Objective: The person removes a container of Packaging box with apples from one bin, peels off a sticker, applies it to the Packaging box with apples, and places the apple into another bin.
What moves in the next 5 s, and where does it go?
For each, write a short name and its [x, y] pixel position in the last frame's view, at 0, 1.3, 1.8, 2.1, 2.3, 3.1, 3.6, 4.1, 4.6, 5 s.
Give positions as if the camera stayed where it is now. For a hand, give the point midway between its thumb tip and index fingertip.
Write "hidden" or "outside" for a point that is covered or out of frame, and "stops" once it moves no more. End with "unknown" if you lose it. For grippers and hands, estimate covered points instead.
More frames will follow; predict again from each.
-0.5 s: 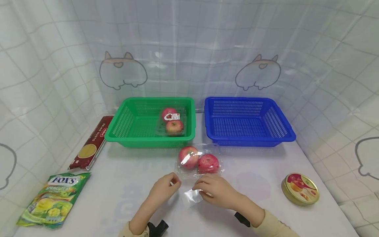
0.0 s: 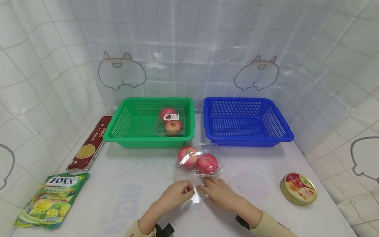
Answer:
white and red fruit sticker: hidden hidden [206, 170] [206, 159] [198, 156] stops
left hand: [188, 195] [187, 200] [182, 196] [183, 183] [187, 160] [190, 157] [192, 160] [189, 156] [179, 150] [176, 148]
right hand: [197, 193] [197, 199] [206, 163] [209, 154] [202, 154] [194, 161] [195, 162] [197, 160] [208, 153] [211, 153]

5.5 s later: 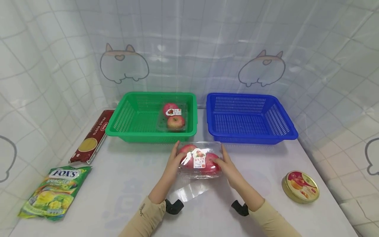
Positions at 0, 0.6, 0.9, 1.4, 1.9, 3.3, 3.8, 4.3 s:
clear plastic box of two apples: [200, 160] [204, 156] [206, 151] [200, 143] [181, 128] [140, 115] [141, 119] hidden
white and red fruit sticker: [199, 158] [207, 152] [211, 146] [204, 138] [183, 123] [142, 109] [143, 114] hidden
left hand: [177, 148] [171, 146] [178, 148] [174, 147] [157, 136] [104, 131] [104, 131] unknown
right hand: [213, 153] [221, 137] [224, 127] [219, 122] [194, 130] [147, 112] [146, 117] unknown

